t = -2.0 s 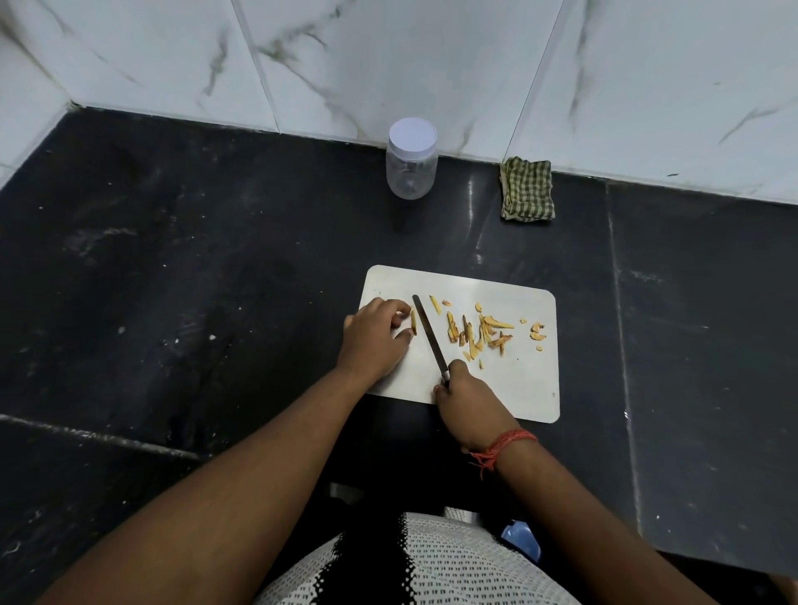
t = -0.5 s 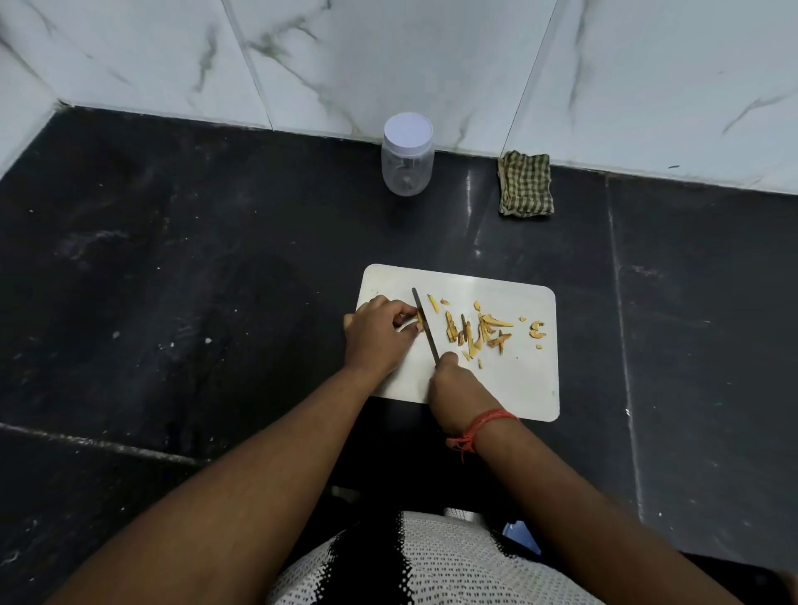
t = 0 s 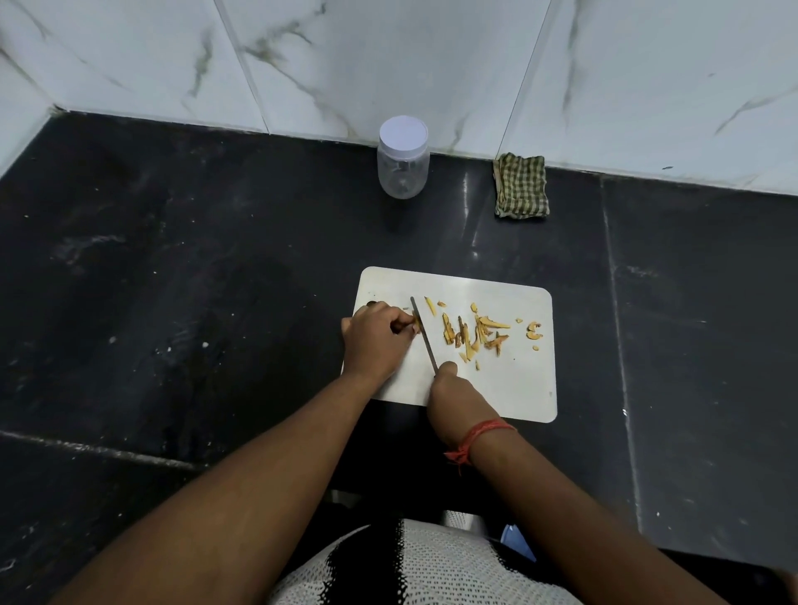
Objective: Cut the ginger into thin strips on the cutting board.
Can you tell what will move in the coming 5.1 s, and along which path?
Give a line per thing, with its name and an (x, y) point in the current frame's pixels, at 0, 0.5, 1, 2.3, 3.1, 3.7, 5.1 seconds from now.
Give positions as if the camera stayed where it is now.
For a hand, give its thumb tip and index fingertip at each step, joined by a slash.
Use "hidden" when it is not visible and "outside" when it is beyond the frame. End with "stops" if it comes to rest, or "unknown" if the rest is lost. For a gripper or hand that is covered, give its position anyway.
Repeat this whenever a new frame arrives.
kitchen knife: (430, 353) (429, 349) (433, 354) (446, 383) (445, 357) (439, 352) (504, 353)
left hand: (414, 322)/(410, 321) (412, 320)/(409, 324) (410, 319)/(407, 327) (404, 317)/(408, 318) (414, 318)/(413, 323) (416, 316)/(415, 320) (429, 319)/(427, 315)
right hand: (447, 396)/(444, 377) (450, 387)/(449, 369) (453, 394)/(453, 375) (463, 418)/(462, 417) (446, 387)/(453, 387) (444, 384)/(448, 381) (494, 381)/(499, 388)

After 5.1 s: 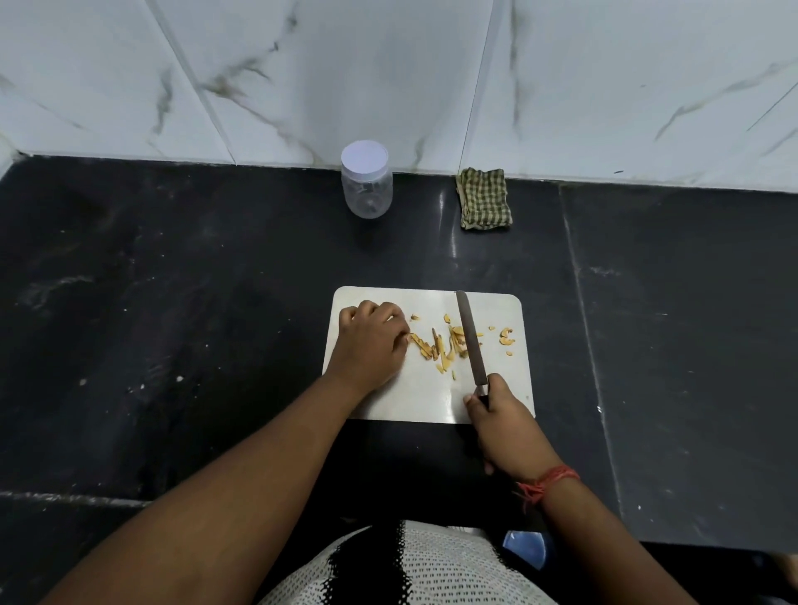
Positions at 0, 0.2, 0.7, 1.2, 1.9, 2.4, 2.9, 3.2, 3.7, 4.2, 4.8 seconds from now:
kitchen knife: (476, 362) (480, 355) (480, 348) (481, 351) (454, 381) (455, 388) (454, 385) (457, 383) (450, 389) (434, 385) (430, 372)
long ginger slice: hidden hidden hidden hidden (410, 322) (414, 330) (412, 347) (415, 354) stops
left hand: (404, 334)/(402, 331) (400, 338)/(399, 334) (403, 336)/(395, 334) (411, 339)/(410, 335) (401, 330)/(400, 332) (402, 334)/(404, 334) (401, 350)/(401, 351) (408, 366)/(408, 351) (414, 360)/(410, 342) stops
right hand: (469, 391)/(474, 397) (473, 386)/(480, 394) (472, 379)/(479, 387) (473, 383)/(481, 391) (451, 412)/(461, 421) (453, 417)/(460, 421) (451, 413)/(459, 421) (453, 413)/(463, 421) (447, 418)/(458, 426) (437, 418)/(444, 420) (450, 412)/(444, 399)

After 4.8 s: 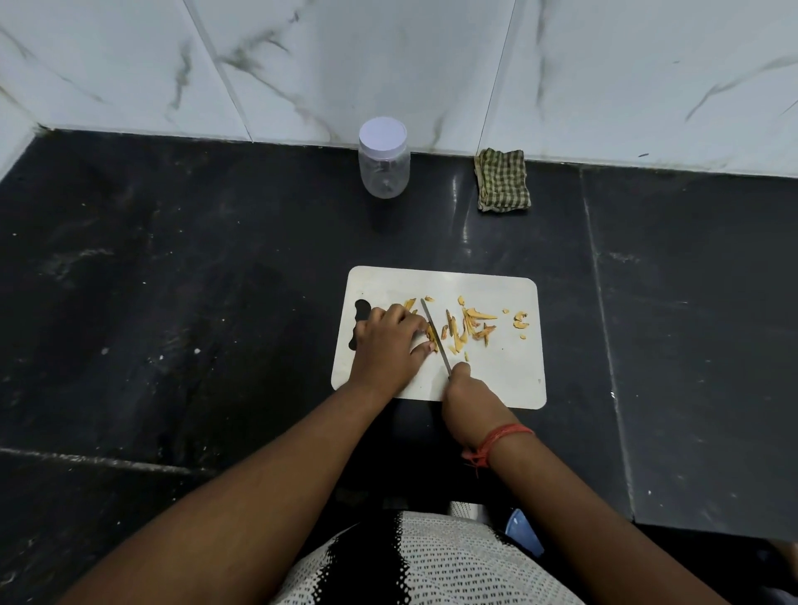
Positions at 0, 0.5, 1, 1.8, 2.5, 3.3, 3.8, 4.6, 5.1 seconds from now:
kitchen knife: (443, 353) (450, 361) (450, 360) (456, 378) (460, 375) (452, 370) (459, 375) (462, 370) (473, 371)
right hand: (462, 392)/(456, 380) (468, 400)/(463, 388) (467, 402)/(463, 388) (483, 424)/(472, 415) (486, 423)/(475, 415) (478, 412)/(467, 399) (484, 416)/(477, 411) (490, 414)/(479, 402) (500, 415)/(490, 406)

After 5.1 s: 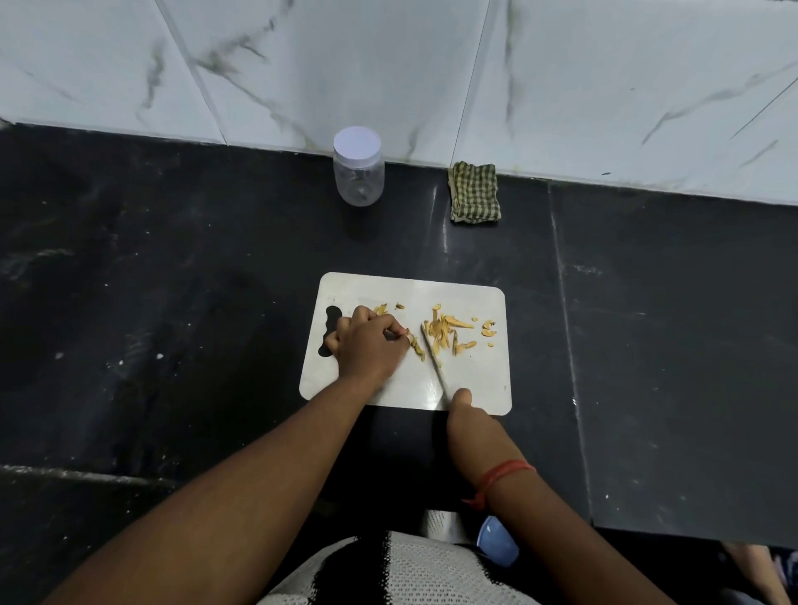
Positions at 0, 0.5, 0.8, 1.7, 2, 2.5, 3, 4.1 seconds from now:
kitchen knife: (441, 378) (457, 352) (461, 347) (427, 369) (426, 369) (424, 367) (423, 365) (418, 363)
left hand: (408, 334)/(403, 337) (407, 338)/(407, 331) (409, 341)/(394, 343) stops
right hand: (466, 422)/(457, 413) (455, 387)/(459, 392) (455, 379)/(460, 383) (426, 402)/(431, 406) (427, 402)/(429, 405) (430, 404)/(428, 404) (429, 401)/(426, 402) (433, 408)/(427, 396)

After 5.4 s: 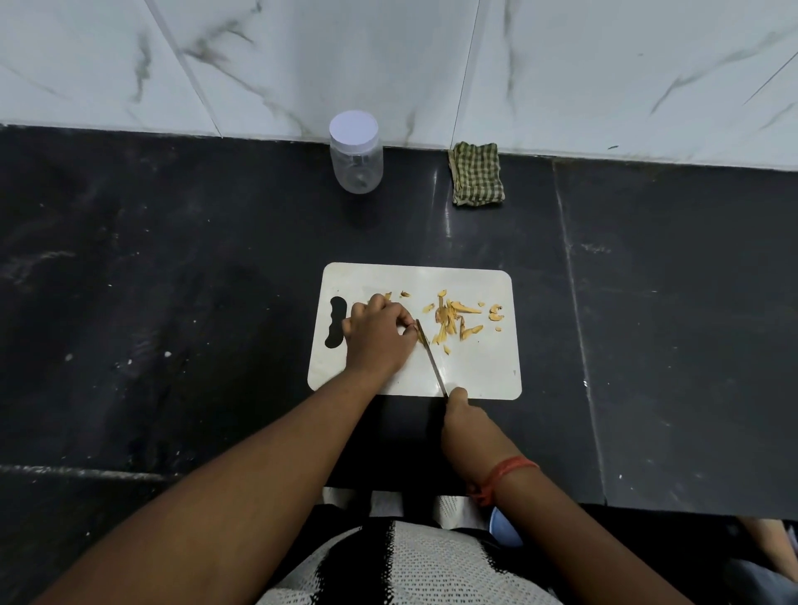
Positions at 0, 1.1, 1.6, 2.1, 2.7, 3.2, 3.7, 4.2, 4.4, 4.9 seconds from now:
kitchen knife: (438, 374) (440, 388) (446, 392) (460, 377) (461, 358) (450, 358) (434, 364) (419, 375) (418, 376) (426, 365)
left hand: (411, 324)/(411, 324) (411, 323)/(412, 324) (410, 324)/(411, 324) (411, 333)/(415, 319) (403, 320)/(399, 325) (389, 335)/(386, 321) (402, 337)/(396, 321) (396, 340)/(391, 321) stops
right hand: (459, 422)/(451, 413) (459, 439)/(450, 429) (461, 432)/(463, 433) (454, 408)/(462, 419) (454, 392)/(461, 401) (444, 389)/(449, 397) (432, 398)/(441, 403) (426, 410)/(432, 410) (425, 411)/(430, 411) (431, 404)/(436, 405)

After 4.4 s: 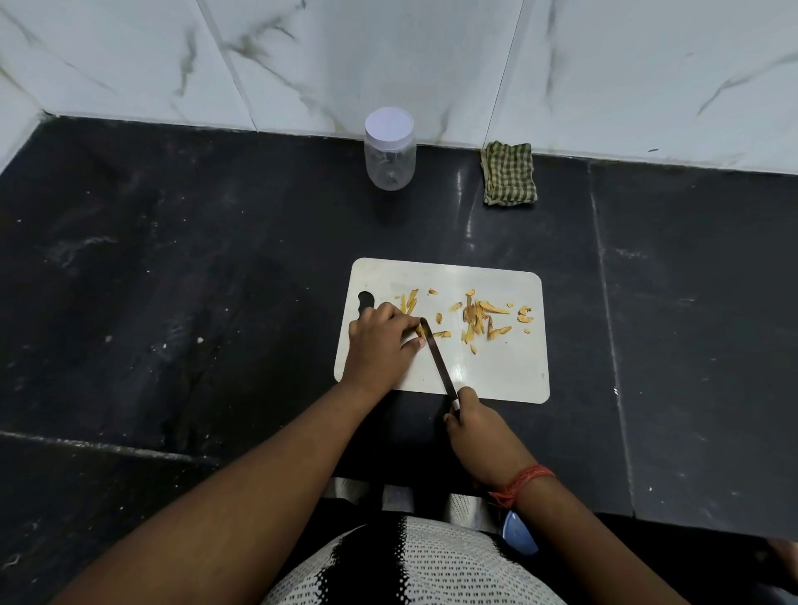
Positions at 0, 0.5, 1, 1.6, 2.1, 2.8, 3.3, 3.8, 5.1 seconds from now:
kitchen knife: (444, 374) (453, 364) (458, 357) (440, 361) stops
right hand: (450, 410)/(455, 410) (457, 403)/(462, 405) (457, 393)/(463, 396) (445, 396)/(451, 399) (452, 402)/(447, 396) (450, 406)/(447, 405) (450, 407)/(446, 405) (456, 407)/(449, 397) (460, 405)/(456, 393)

